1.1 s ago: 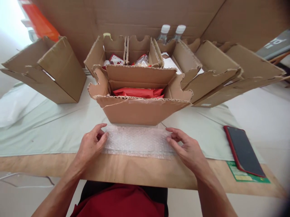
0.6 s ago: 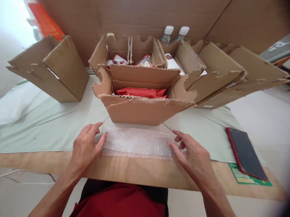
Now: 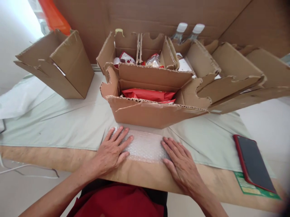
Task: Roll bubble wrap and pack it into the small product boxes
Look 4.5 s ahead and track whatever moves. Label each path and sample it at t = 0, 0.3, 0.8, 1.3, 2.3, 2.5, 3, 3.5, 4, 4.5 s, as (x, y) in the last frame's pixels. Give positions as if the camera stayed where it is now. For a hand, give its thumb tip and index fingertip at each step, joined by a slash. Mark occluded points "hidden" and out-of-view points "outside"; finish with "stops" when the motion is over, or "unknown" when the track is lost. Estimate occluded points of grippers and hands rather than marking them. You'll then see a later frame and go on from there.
narrow bubble wrap strip: (143, 146) (144, 151) (144, 151) (144, 151) (116, 144) (116, 145) (111, 132) (108, 131) (109, 129) (108, 134)
cardboard box with red packets: (150, 99) (150, 99) (150, 101) (172, 102) stops
left hand: (127, 151)/(133, 138) (123, 145)/(127, 134) (123, 125)/(121, 109) (116, 128)/(117, 116) (116, 107)/(122, 99) (114, 125)/(120, 116) (108, 151)/(115, 145) (107, 150)/(107, 135) (107, 140)/(112, 133) (106, 142)/(111, 136)
right hand: (165, 156)/(160, 143) (172, 142)/(167, 136) (166, 124)/(167, 121) (182, 137)/(182, 129) (130, 167)/(134, 141) (128, 165)/(124, 156) (137, 155)/(134, 145) (127, 146)/(119, 146) (125, 144)/(119, 137) (122, 144)/(118, 137)

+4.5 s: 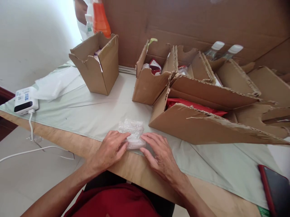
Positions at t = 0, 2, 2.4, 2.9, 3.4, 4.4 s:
narrow bubble wrap strip: (131, 134) outside (184, 110) (173, 110) (175, 108) (175, 108)
cardboard box with red packets: (199, 115) (203, 124) (198, 125) (198, 125) (199, 120) (150, 131)
left hand: (126, 141)/(132, 136) (172, 121)/(187, 123) (168, 122)/(185, 125) (168, 122)/(186, 122) (163, 122)/(159, 101) (122, 123)/(120, 107)
right hand: (144, 147)/(140, 139) outside (202, 104)/(201, 107) (178, 106)/(176, 106) (230, 147)/(232, 140) (154, 163)/(164, 149)

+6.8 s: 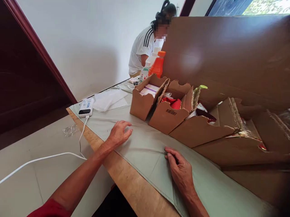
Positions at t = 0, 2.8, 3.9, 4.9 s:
wide bubble wrap sheet: (103, 101) (143, 155) (173, 198) (177, 209)
left hand: (131, 131)/(133, 128) (138, 175)/(141, 158) (140, 171)/(139, 175) (147, 181)/(148, 166)

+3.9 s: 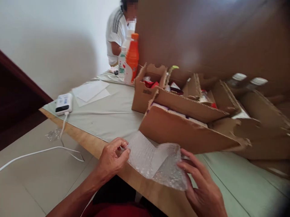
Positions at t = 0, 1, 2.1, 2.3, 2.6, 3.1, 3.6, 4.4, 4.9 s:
wide bubble wrap sheet: (156, 162) (165, 170) (161, 167) (159, 167) (166, 175) (227, 167) (189, 115) (197, 118) (197, 118)
left hand: (127, 148)/(127, 151) (135, 155)/(136, 144) (136, 145)/(134, 142) (132, 148)/(129, 145) (137, 154)/(136, 155) (149, 146)/(165, 148) (168, 107)/(159, 102) (171, 100)/(165, 101) (161, 127)/(155, 115)
right hand: (184, 170)/(176, 164) (191, 170)/(188, 167) (193, 180)/(191, 170) (184, 171)/(185, 166) (194, 187)/(195, 172) (270, 199)/(273, 178) (217, 128)/(221, 138) (266, 122)/(242, 130) (208, 149)/(206, 143)

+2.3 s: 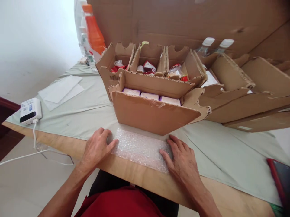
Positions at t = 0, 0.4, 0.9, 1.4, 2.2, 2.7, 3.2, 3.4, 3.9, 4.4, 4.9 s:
cardboard box with purple-white packs: (153, 106) (153, 106) (153, 106) (153, 106) (153, 106) (153, 106) (144, 106) (186, 127) (61, 110) (76, 96) (87, 82)
wide bubble wrap sheet: (140, 149) (145, 155) (177, 136) (152, 92) (157, 92) stops
left hand: (113, 138)/(111, 137) (116, 143)/(116, 144) (110, 134)/(122, 132) (130, 88)/(116, 84) (120, 78)/(122, 81) (131, 111)/(127, 99) (112, 122)/(107, 106) (137, 133)/(126, 106) (65, 137)/(47, 129) (86, 121)/(56, 111) (97, 106)/(75, 93)
right hand: (163, 147)/(165, 142) (170, 159)/(173, 145) (218, 155)/(216, 136) (182, 99)/(185, 108) (214, 79)/(198, 94) (177, 121)/(178, 116) (173, 131)/(178, 124) (197, 145)/(203, 139) (97, 100)/(97, 81) (101, 106)/(100, 87) (105, 109)/(102, 93)

